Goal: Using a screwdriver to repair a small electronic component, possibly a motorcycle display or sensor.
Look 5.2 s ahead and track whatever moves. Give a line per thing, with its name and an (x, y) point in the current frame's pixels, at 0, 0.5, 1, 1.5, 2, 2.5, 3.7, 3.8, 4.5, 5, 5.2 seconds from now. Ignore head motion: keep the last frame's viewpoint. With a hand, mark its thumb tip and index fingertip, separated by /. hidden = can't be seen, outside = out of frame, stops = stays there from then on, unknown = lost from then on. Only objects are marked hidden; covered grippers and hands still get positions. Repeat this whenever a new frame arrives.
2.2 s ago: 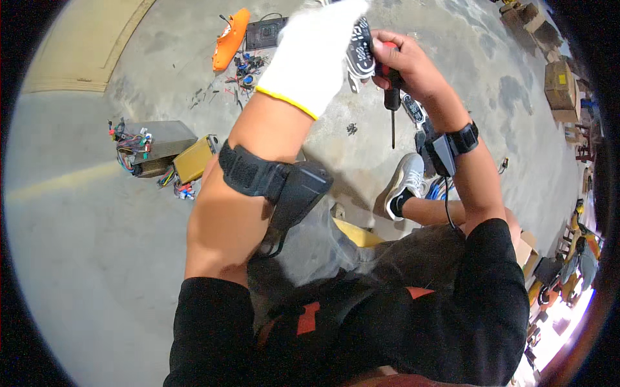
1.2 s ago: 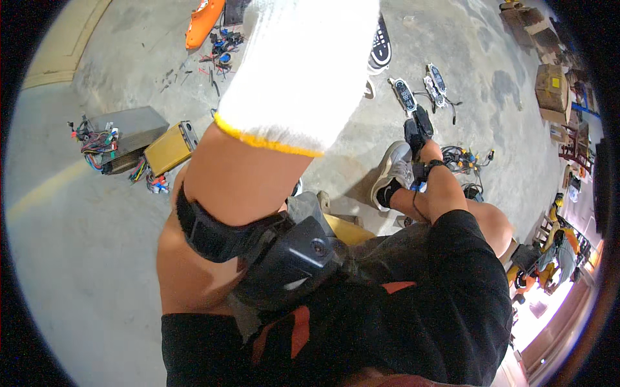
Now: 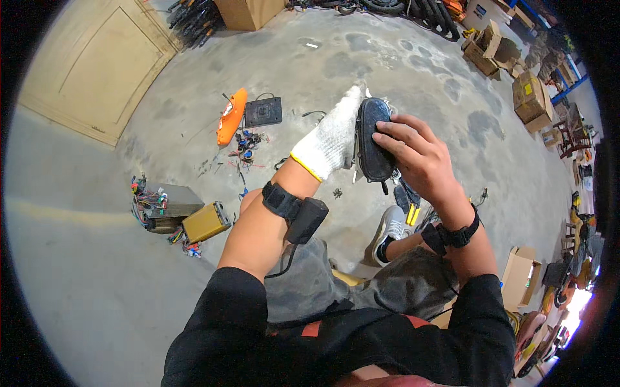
oval display panel with white frame: (358, 138) (358, 129) (357, 118) (377, 149) (363, 179) (382, 126) (331, 144) (330, 146) (323, 130) (317, 117) (325, 113)
black oval plastic cover: (375, 139) (376, 129) (378, 112) (404, 162) (390, 168) (392, 140) (329, 111) (330, 113) (305, 95) (325, 114) (338, 115)
black and red screwdriver: hidden (420, 154) (411, 145) (451, 169) (433, 140) (433, 142) (372, 201) (370, 202) (367, 185) (365, 172) (379, 137)
left hand: (359, 86)/(386, 109) (355, 80)/(384, 97) (342, 76)/(374, 82) (377, 102)/(393, 133) (416, 152)/(414, 155) (408, 138)/(412, 122) (331, 104)/(335, 93) (327, 107)/(331, 95) (319, 113)/(316, 100) (332, 101)/(333, 99) (343, 107)/(346, 101)
right hand: (397, 149)/(379, 135) (401, 144)/(395, 122) (388, 143)/(398, 119) (433, 152)/(421, 130) (413, 150)/(407, 116) (406, 130)/(412, 106) (350, 183)/(353, 181) (347, 186)/(351, 183) (340, 192)/(343, 189) (348, 147)/(351, 149) (363, 99)/(363, 107)

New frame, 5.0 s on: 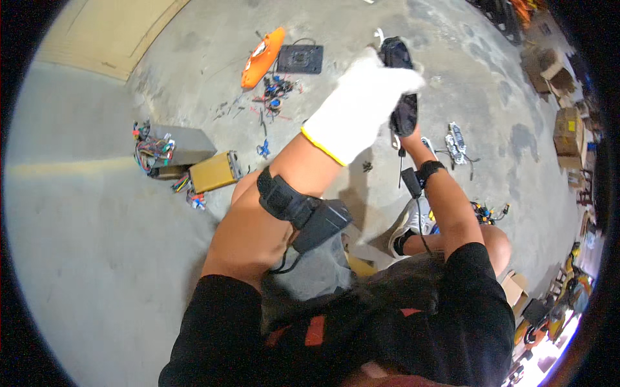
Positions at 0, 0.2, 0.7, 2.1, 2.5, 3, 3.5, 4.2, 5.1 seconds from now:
oval display panel with white frame: (389, 92) (402, 91) (451, 144) (467, 149) (475, 168) (478, 149) (439, 132) (429, 119) (444, 115)
black oval plastic cover: (402, 91) (417, 98) (463, 156) (463, 165) (464, 186) (466, 167) (449, 144) (442, 133) (448, 144)
black and red screwdriver: (402, 152) (435, 125) (498, 171) (496, 169) (499, 206) (501, 174) (516, 157) (526, 146) (527, 142)
left hand: (416, 79)/(415, 75) (428, 91)/(430, 83) (469, 162)/(477, 131) (464, 185)/(463, 127) (483, 206)/(496, 157) (473, 185)/(495, 124) (479, 134)/(457, 77) (465, 122)/(431, 65) (467, 140)/(451, 77)
right hand: (391, 121)/(393, 123) (429, 78)/(425, 85) (482, 149)/(488, 142) (472, 164)/(477, 129) (491, 169)/(488, 151) (482, 156)/(491, 134) (560, 155)/(549, 152) (553, 155)/(561, 146) (555, 160)/(567, 155)

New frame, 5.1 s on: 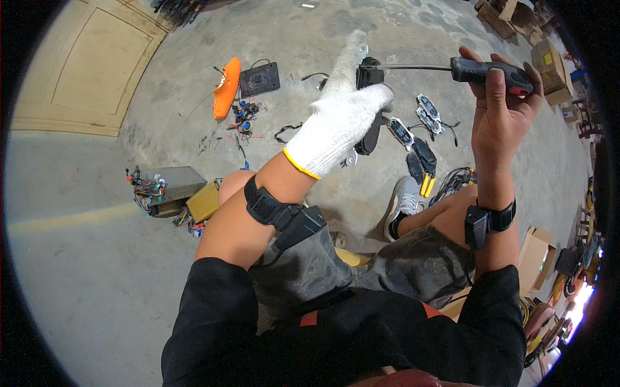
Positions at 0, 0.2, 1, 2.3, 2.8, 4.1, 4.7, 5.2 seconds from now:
oval display panel with white frame: (357, 82) (356, 83) (356, 81) (356, 82) (341, 64) (337, 65) (331, 61) (326, 64)
black oval plastic cover: (372, 108) (371, 110) (370, 111) (370, 115) (351, 80) (345, 79) (339, 76) (335, 83)
black and red screwdriver: (458, 69) (455, 70) (456, 69) (457, 71) (435, 62) (428, 79) (425, 73) (418, 68)
left hand: (387, 95)/(356, 44) (390, 95)/(356, 45) (388, 96)/(360, 40) (385, 99)/(354, 52) (366, 91)/(338, 50) (351, 90)/(330, 47) (349, 89)/(325, 50) (345, 94)/(323, 55)
right hand: (497, 71)/(516, 62) (492, 71)/(513, 62) (497, 70)/(510, 63) (499, 78)/(509, 67) (491, 73)/(494, 46) (480, 73)/(466, 63) (488, 79)/(475, 59) (468, 75)/(458, 54)

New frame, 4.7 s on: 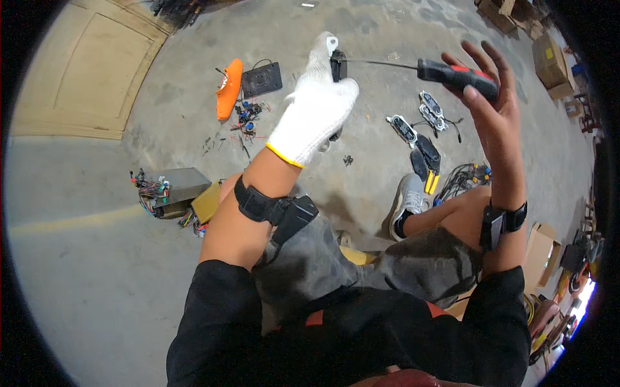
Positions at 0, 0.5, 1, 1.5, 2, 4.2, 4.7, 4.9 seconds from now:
oval display panel with white frame: (331, 60) (326, 63) (318, 77) (328, 92) (336, 93) (319, 40) (276, 51) (259, 51)
black oval plastic cover: (339, 74) (336, 82) (324, 93) (335, 104) (340, 108) (328, 61) (288, 69) (273, 65)
black and red screwdriver: (425, 70) (418, 65) (395, 87) (393, 94) (395, 82) (403, 42) (361, 37) (342, 39)
left hand: (350, 87)/(325, 49) (346, 92)/(323, 54) (334, 102)/(320, 64) (346, 109)/(331, 88) (348, 109)/(334, 87) (339, 67)/(322, 24) (298, 75)/(282, 35) (283, 72)/(263, 34)
right hand: (488, 74)/(475, 54) (469, 71)/(458, 49) (435, 86)/(437, 81) (428, 100)/(426, 85) (421, 79)/(423, 74) (435, 37)/(431, 40) (397, 42)/(390, 19) (384, 48)/(377, 31)

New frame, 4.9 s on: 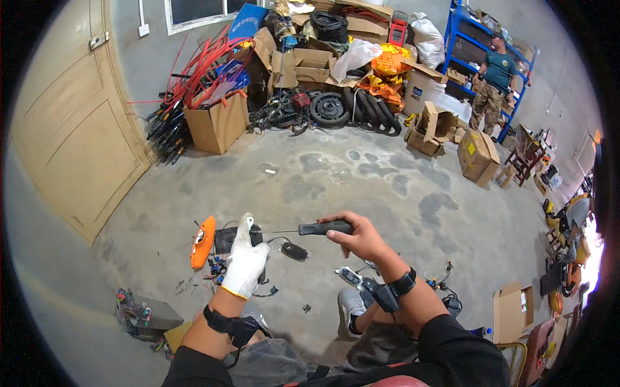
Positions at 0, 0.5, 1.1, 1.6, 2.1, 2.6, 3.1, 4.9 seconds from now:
black oval plastic cover: (258, 242) (255, 240) (262, 243) (261, 252) (257, 262) (265, 258) (266, 265) (259, 259)
black and red screwdriver: (304, 229) (304, 232) (309, 235) (312, 231) (309, 239) (314, 236) (312, 243) (308, 245)
left hand: (266, 248)/(251, 217) (260, 244)/(248, 214) (266, 250)/(258, 219) (270, 247)/(254, 216) (266, 256)/(249, 221) (271, 255)/(258, 224) (271, 261)/(257, 228) (264, 257)/(247, 226)
right hand: (329, 234)/(325, 221) (328, 227)/(328, 226) (334, 240)/(332, 230) (335, 238)/(341, 205) (331, 236)/(331, 233) (331, 245)/(328, 227) (342, 241)/(341, 225) (334, 245)/(335, 240)

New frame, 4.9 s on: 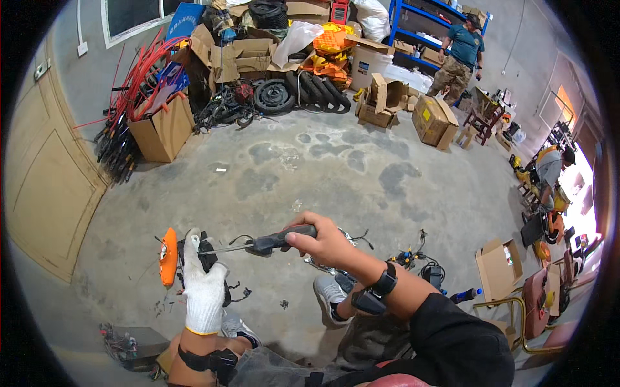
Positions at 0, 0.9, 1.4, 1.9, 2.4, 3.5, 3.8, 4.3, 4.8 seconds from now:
oval display panel with white frame: (197, 248) (205, 243) (201, 238) (205, 242) (204, 239) (209, 242) (209, 245) (196, 247) (196, 248)
black oval plastic cover: (214, 268) (222, 262) (216, 255) (220, 257) (216, 253) (221, 257) (222, 260) (209, 260) (214, 271)
black and red screwdriver: (260, 244) (268, 236) (268, 232) (266, 232) (270, 232) (275, 236) (269, 243) stops
left hand: (218, 265)/(195, 234) (228, 263)/(207, 228) (224, 254)/(199, 223) (228, 261)/(207, 229) (223, 255)/(200, 225) (225, 259)/(204, 229) (227, 265)/(209, 236) (217, 260)/(191, 229) (221, 266)/(195, 233)
right hand: (286, 240)/(288, 233) (292, 241)/(291, 223) (292, 229)/(295, 221) (298, 229)/(292, 213) (301, 223)/(306, 194) (303, 228)/(304, 203) (299, 253)/(294, 228) (293, 230)/(297, 212) (289, 241)/(290, 224)

